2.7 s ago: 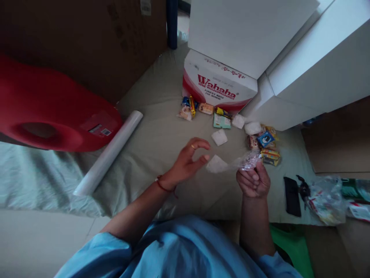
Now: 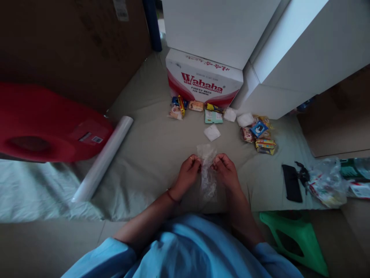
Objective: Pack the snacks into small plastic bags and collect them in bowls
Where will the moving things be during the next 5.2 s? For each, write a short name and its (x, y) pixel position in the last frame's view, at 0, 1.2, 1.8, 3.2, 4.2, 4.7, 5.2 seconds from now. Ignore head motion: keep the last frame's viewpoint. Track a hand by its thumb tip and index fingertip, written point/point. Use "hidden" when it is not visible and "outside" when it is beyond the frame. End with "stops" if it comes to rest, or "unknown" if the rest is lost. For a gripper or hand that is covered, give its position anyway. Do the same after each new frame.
clear plastic wrap sheet: (207, 171) (205, 156) (213, 156) (209, 166) (200, 168) stops
left hand: (202, 158)/(201, 165) (190, 146)/(192, 154) (205, 162)/(206, 168) (203, 162)/(201, 167) (189, 172)/(194, 161) (172, 142)/(167, 140) (187, 161)/(187, 147)
right hand: (217, 158)/(216, 162) (215, 159)/(215, 162) (223, 155)/(222, 157) (215, 169)/(214, 172) (209, 162)/(208, 165) (219, 157)/(221, 156) (228, 138)/(228, 144)

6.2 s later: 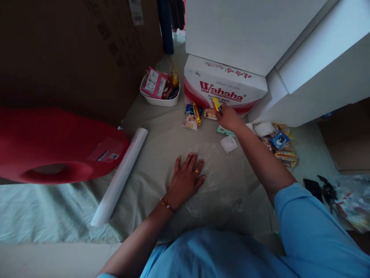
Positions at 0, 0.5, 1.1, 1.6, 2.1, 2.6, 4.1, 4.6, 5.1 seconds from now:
clear plastic wrap sheet: (219, 178) (219, 178) (219, 178) (219, 178) (219, 189) (221, 173) (216, 168) (205, 173) (220, 172)
yellow and black snack bars: (217, 105) (204, 116) (212, 168) (211, 171) (218, 169) (218, 169) (220, 170) (208, 171) (211, 172)
left hand: (205, 177)/(204, 162) (205, 177)/(204, 162) (206, 179)/(202, 158) (203, 178)/(198, 159) (184, 201)/(197, 185) (192, 174)/(193, 176) (208, 175)/(217, 167) (178, 167)/(184, 164) (202, 171)/(203, 171)
right hand: (218, 112)/(220, 110) (208, 127)/(209, 120) (220, 166)/(216, 161) (215, 180)/(215, 162) (246, 199)/(240, 198) (242, 160)/(243, 164) (215, 150)/(214, 151) (214, 178)/(206, 175) (213, 183)/(205, 178)

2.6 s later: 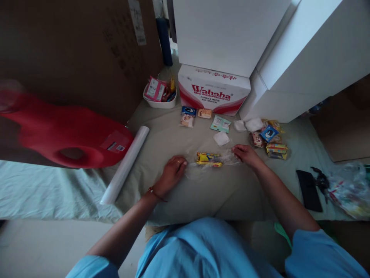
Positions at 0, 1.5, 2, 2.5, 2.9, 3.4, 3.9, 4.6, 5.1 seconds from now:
clear plastic wrap sheet: (210, 160) (207, 157) (197, 161) (211, 161) (220, 161) (209, 160) (207, 158) (258, 162) (260, 161)
yellow and black snack bars: (209, 159) (211, 160) (201, 161) (204, 162) (216, 163) (211, 163) (207, 159) (258, 162) (260, 161)
left hand: (186, 163)/(188, 166) (201, 164)/(210, 158) (173, 157)/(179, 155) (194, 161)/(196, 161) (211, 171)/(214, 160) (211, 172)/(214, 164) (188, 181)/(193, 181) (187, 179)/(191, 179) (171, 117)/(170, 114)
right hand: (231, 149)/(233, 154) (206, 143)/(206, 144) (207, 167)/(200, 166) (206, 172)/(199, 169) (227, 163)/(227, 157) (218, 152)/(217, 154) (194, 167)/(200, 155) (267, 155)/(263, 153) (280, 167)/(278, 164)

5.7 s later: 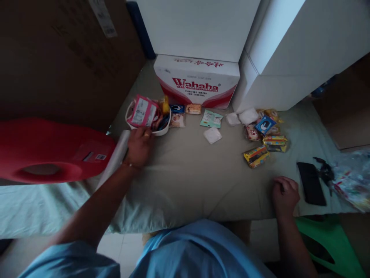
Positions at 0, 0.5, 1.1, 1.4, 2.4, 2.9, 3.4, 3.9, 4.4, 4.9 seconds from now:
clear plastic wrap sheet: (256, 156) (256, 156) (256, 156) (256, 156) (228, 165) stops
yellow and black snack bars: (256, 156) (256, 156) (256, 156) (256, 157) (229, 168) (224, 169) stops
white plastic bowl: (148, 121) (191, 123) (200, 170) (212, 180) (233, 168) (228, 170) stops
wrapped red and white snack pack: (252, 132) (252, 132) (252, 132) (252, 132) (252, 132) (252, 132) (244, 130) (224, 173) (223, 183) (223, 183)
wrapped blue cookie pack: (265, 125) (265, 125) (265, 125) (265, 125) (265, 125) (265, 125) (265, 125) (265, 125) (265, 125) (261, 139)
pink and white snack packet: (143, 112) (157, 120) (173, 130) stops
golden yellow snack packet: (165, 105) (179, 105) (193, 104) stops
left hand: (154, 133)/(154, 135) (171, 123)/(171, 129) (173, 174)/(179, 172) (190, 200)/(195, 197) (219, 186)/(225, 179) (190, 187)/(194, 184) stops
right hand: (278, 182)/(273, 179) (277, 182)/(273, 179) (274, 181)/(269, 178) (265, 159)/(261, 151) (229, 164)/(229, 161) (255, 130)/(258, 135) (240, 134)/(247, 130) (225, 171)/(229, 171) (268, 143)/(265, 145) (259, 137)/(262, 139)

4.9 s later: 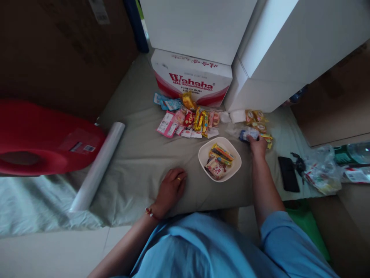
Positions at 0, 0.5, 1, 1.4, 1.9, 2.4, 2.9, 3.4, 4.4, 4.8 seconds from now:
wrapped blue cookie pack: (249, 135) (229, 152) (213, 156) (216, 152) (206, 151) (211, 156) (212, 157) (212, 159) (203, 157) (203, 157)
wrapped bundle of yellow bars: (266, 141) (266, 141) (266, 141) (266, 141) (266, 141) (261, 140) (257, 147) (221, 151) (227, 156) (227, 156)
wrapped yellow cake pack: (259, 127) (259, 127) (259, 127) (259, 127) (259, 127) (259, 127) (259, 127) (259, 127) (249, 140) (243, 148)
left hand: (184, 177)/(188, 176) (210, 163)/(212, 149) (211, 159)/(209, 155) (213, 160)/(210, 145) (204, 156)/(205, 151) (206, 163)/(211, 159) (206, 163)/(210, 158) (207, 164)/(212, 158) (188, 163)/(190, 163) (189, 164)/(191, 163)
right hand: (247, 134)/(249, 136) (238, 148)/(240, 150) (216, 161)/(215, 155) (224, 153)/(221, 145) (204, 169)/(201, 164) (259, 142)/(267, 135) (255, 145)/(258, 144) (223, 156)/(225, 147) unknown

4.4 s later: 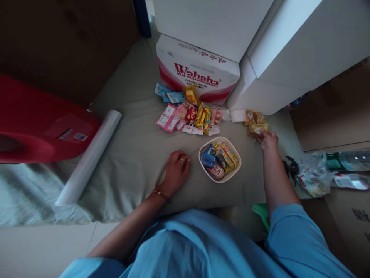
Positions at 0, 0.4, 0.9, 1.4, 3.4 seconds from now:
wrapped yellow cake pack: (251, 142) (246, 148) (225, 161) (222, 180) (223, 163)
wrapped orange-yellow cake pack: (249, 117) (249, 117) (249, 117) (249, 117) (250, 126)
left hand: (188, 160)/(190, 160) (189, 161)/(191, 160) (199, 169)/(201, 172) unknown

